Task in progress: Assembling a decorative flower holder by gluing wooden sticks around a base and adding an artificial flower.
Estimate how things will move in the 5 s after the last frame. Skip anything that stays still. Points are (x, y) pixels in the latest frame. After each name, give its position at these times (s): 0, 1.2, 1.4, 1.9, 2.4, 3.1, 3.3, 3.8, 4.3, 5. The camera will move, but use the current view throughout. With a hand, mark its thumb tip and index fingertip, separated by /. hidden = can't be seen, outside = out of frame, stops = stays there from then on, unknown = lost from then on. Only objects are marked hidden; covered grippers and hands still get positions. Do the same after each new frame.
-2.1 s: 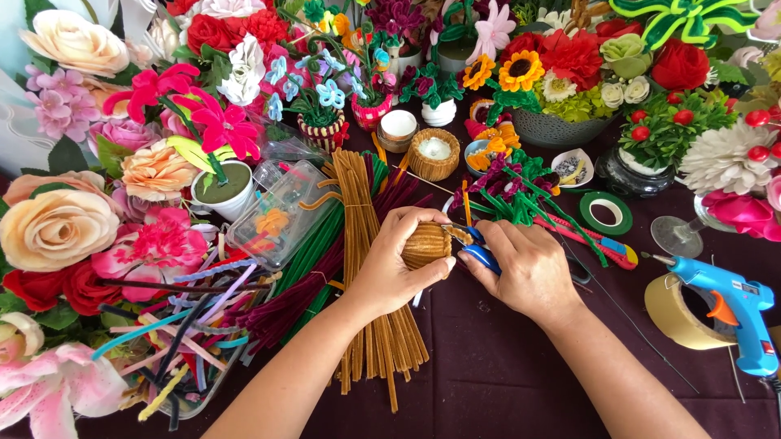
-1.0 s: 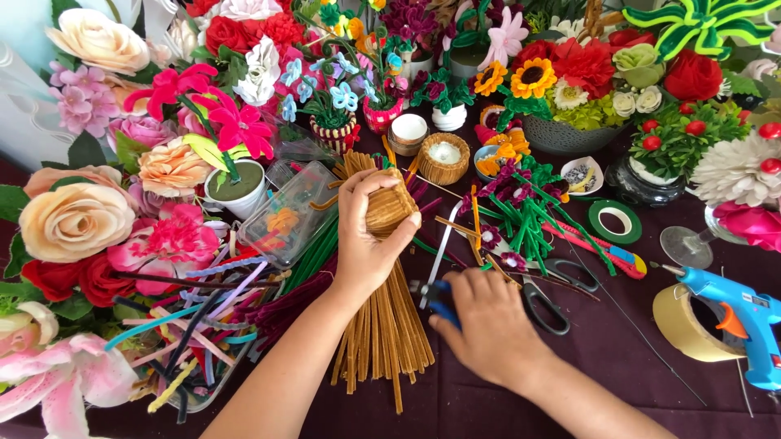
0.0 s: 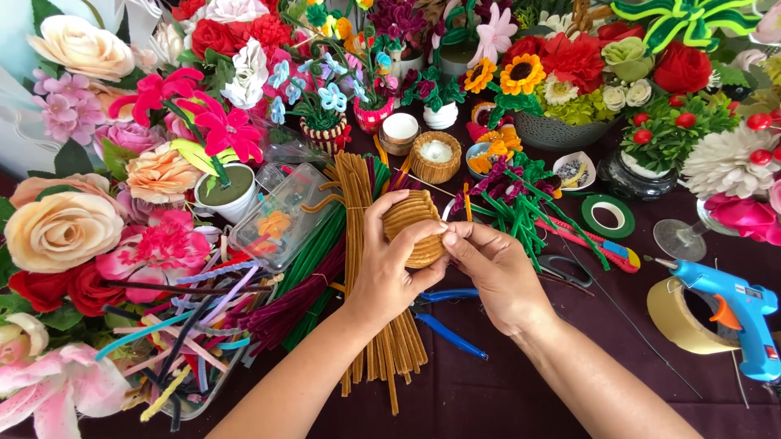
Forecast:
brown pipe-cleaner pot with white core: (414, 228) (417, 232) (419, 230) (438, 218) (436, 218) (440, 219) (433, 220) (434, 227) (439, 235) (454, 251)
left hand: (445, 257)/(441, 225) (447, 259)/(421, 221) (448, 256)/(412, 208) (411, 234)/(406, 192) (410, 233)/(403, 197) (417, 232)/(406, 198) (403, 226)/(403, 199) (400, 223)/(412, 195) (405, 224)/(423, 200) (428, 240)/(443, 215)
right hand: (439, 232)/(431, 236) (445, 248)/(442, 243) (445, 246)/(441, 245) (440, 252)/(439, 249) (438, 252)/(437, 248) (444, 248)/(442, 253) (433, 262)/(433, 250) (504, 203)/(515, 198) (494, 210)/(506, 221) (468, 225)/(472, 219)

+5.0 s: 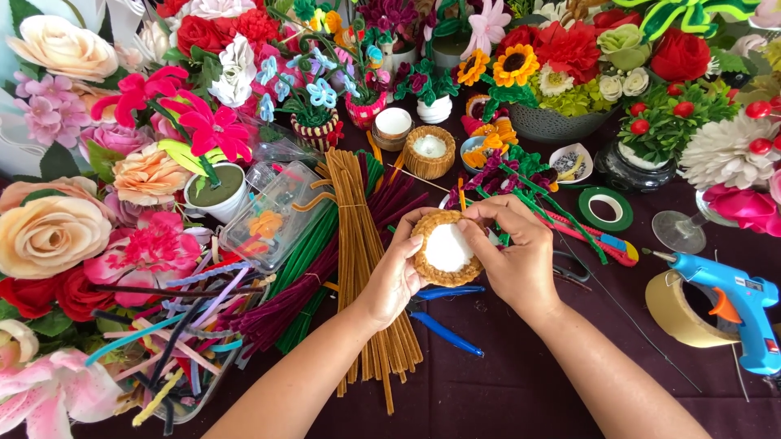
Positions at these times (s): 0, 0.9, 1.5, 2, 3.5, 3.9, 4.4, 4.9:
brown pipe-cleaner pot with white core: (447, 248) (451, 255) (454, 259) (450, 253) (429, 223) (426, 216) (431, 214) (431, 211)
left hand: (420, 236)/(435, 211) (425, 241)/(441, 217) (433, 246)/(449, 218) (425, 240)/(444, 216) (376, 213)/(409, 193) (404, 223)/(400, 196) (433, 233)/(407, 190) (431, 234)/(402, 189)
right hand: (460, 221)/(464, 215) (462, 219)/(461, 207) (466, 217)/(456, 217) (486, 202)/(469, 200) (489, 199)/(491, 204) (437, 249)/(436, 232) (441, 241)/(440, 230) (440, 241)/(441, 229)

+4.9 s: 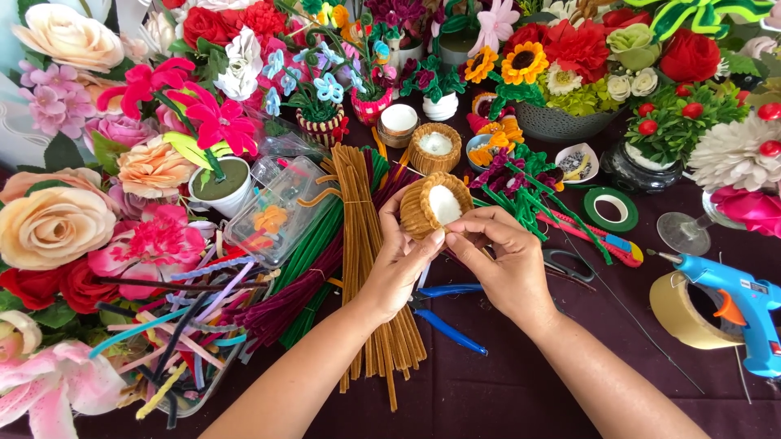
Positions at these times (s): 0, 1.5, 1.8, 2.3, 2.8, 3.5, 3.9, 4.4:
brown pipe-cleaner pot with white core: (437, 209) (426, 230) (416, 222) (413, 218) (377, 201) (404, 222) (457, 229) (463, 267)
blue-handled wire cutters: (439, 307) (439, 307) (439, 307) (439, 307) (433, 306) (557, 219) (567, 234) (567, 234)
left hand: (438, 232)/(408, 186) (387, 200)/(420, 193) (375, 198)/(405, 192) (367, 194)/(409, 195) (329, 190)/(365, 184) (361, 198)/(396, 198) (402, 209)/(430, 203) (408, 257)/(422, 231)
right hand: (446, 239)/(448, 227) (439, 255)/(437, 255) (448, 257)/(443, 224) (446, 242)/(444, 220) (438, 334)/(442, 283) (537, 219)/(567, 191) (441, 270)/(476, 172) (470, 310)/(457, 233)

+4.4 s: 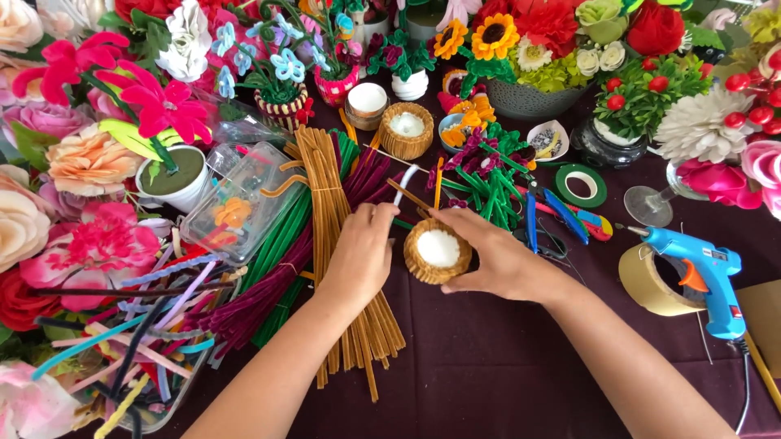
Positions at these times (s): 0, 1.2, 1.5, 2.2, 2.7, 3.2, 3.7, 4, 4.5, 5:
purple pipe-cleaner flower: hidden hidden hidden (450, 129) (426, 137) (429, 159) (427, 155) (422, 154) (411, 162) (409, 151)
purple pipe-cleaner flower: hidden hidden hidden hidden hidden hidden (472, 152) (454, 141) (430, 151) (437, 148)
long bent green pipe cleaner: hidden hidden hidden hidden hidden hidden (514, 229) (484, 209) (478, 209) (478, 211)
left hand: (383, 243)/(395, 216) (441, 288)/(426, 222) (449, 309)/(416, 203) (452, 151)/(457, 147) (443, 160)/(444, 157) (435, 185)/(434, 181) (436, 183)/(433, 171) (439, 178)/(435, 165) (433, 168)/(428, 161) (427, 161)/(426, 147)
right hand: (447, 294)/(431, 217) (458, 247)/(455, 248) (503, 166)/(504, 144) (453, 169)/(452, 159) (436, 191)/(435, 190) (492, 192)/(496, 184) (515, 170)/(511, 149) (471, 174)/(467, 153) (454, 173)/(445, 165) (470, 161)/(465, 155)

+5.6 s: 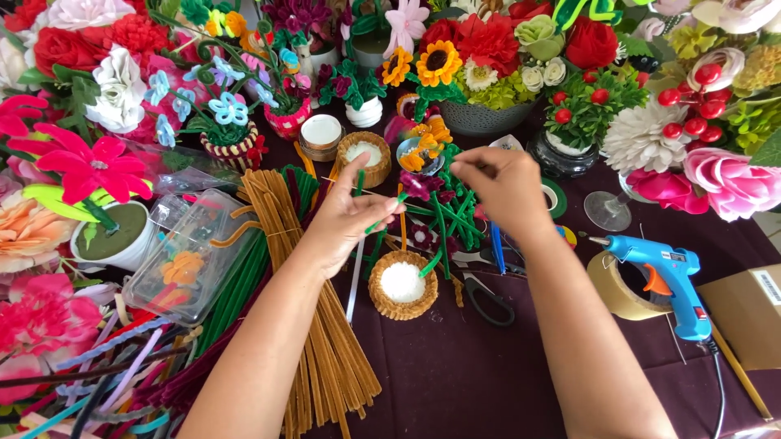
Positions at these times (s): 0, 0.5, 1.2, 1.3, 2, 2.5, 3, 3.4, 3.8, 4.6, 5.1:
purple pipe-cleaner flower: (397, 201) (382, 144) (346, 145) (345, 144) (376, 154) (396, 155) (387, 151) (365, 155) (357, 151) (344, 154) (361, 170)
purple pipe-cleaner flower: hidden hidden hidden hidden (456, 151) (435, 150) (408, 146) (382, 150) (364, 147) (359, 148) (390, 160)
left hand: (395, 211)/(371, 160) (399, 214)/(393, 186) (366, 171)/(365, 160) (365, 169)/(366, 156) (387, 184)/(387, 170) (404, 193)/(404, 179) (403, 191)/(400, 179) (392, 182)/(391, 177) (379, 168)/(380, 167) (359, 162)/(361, 167) (384, 172)/(383, 167)
right hand: (455, 171)/(453, 164) (418, 191)/(415, 180) (389, 216)/(385, 212) (404, 198)/(398, 197) (457, 184)/(459, 181) (420, 182)/(421, 175) (408, 187)/(405, 173) (404, 195)/(402, 168) (393, 205)/(388, 196) (396, 211)/(388, 203) (397, 212)/(391, 203)

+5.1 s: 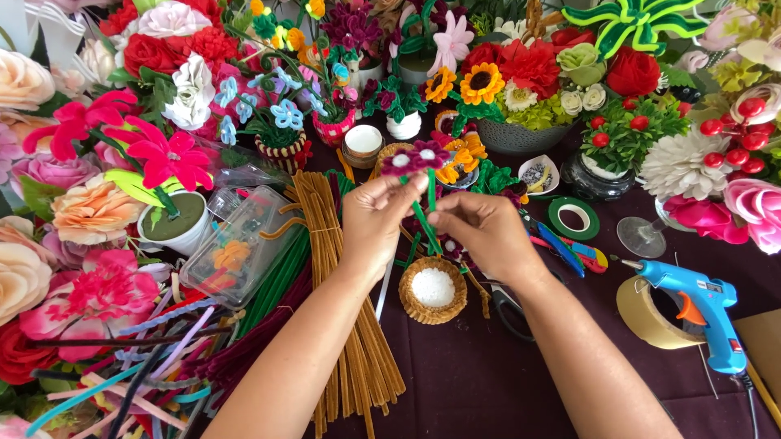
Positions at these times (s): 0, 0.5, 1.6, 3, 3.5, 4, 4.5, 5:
purple pipe-cleaner flower: (405, 177) (391, 189) hidden hidden hidden hidden hidden hidden
purple pipe-cleaner flower: (431, 169) (517, 137) (442, 232) (445, 234) (441, 233) stops
left hand: (426, 180)/(425, 175) (403, 184)/(398, 177) (445, 257)/(445, 245) (445, 258)/(446, 249) stops
right hand: (433, 219)/(428, 211) (479, 198)/(483, 191) (437, 265)/(438, 259) (440, 286)/(447, 279) (437, 284)/(446, 283) stops

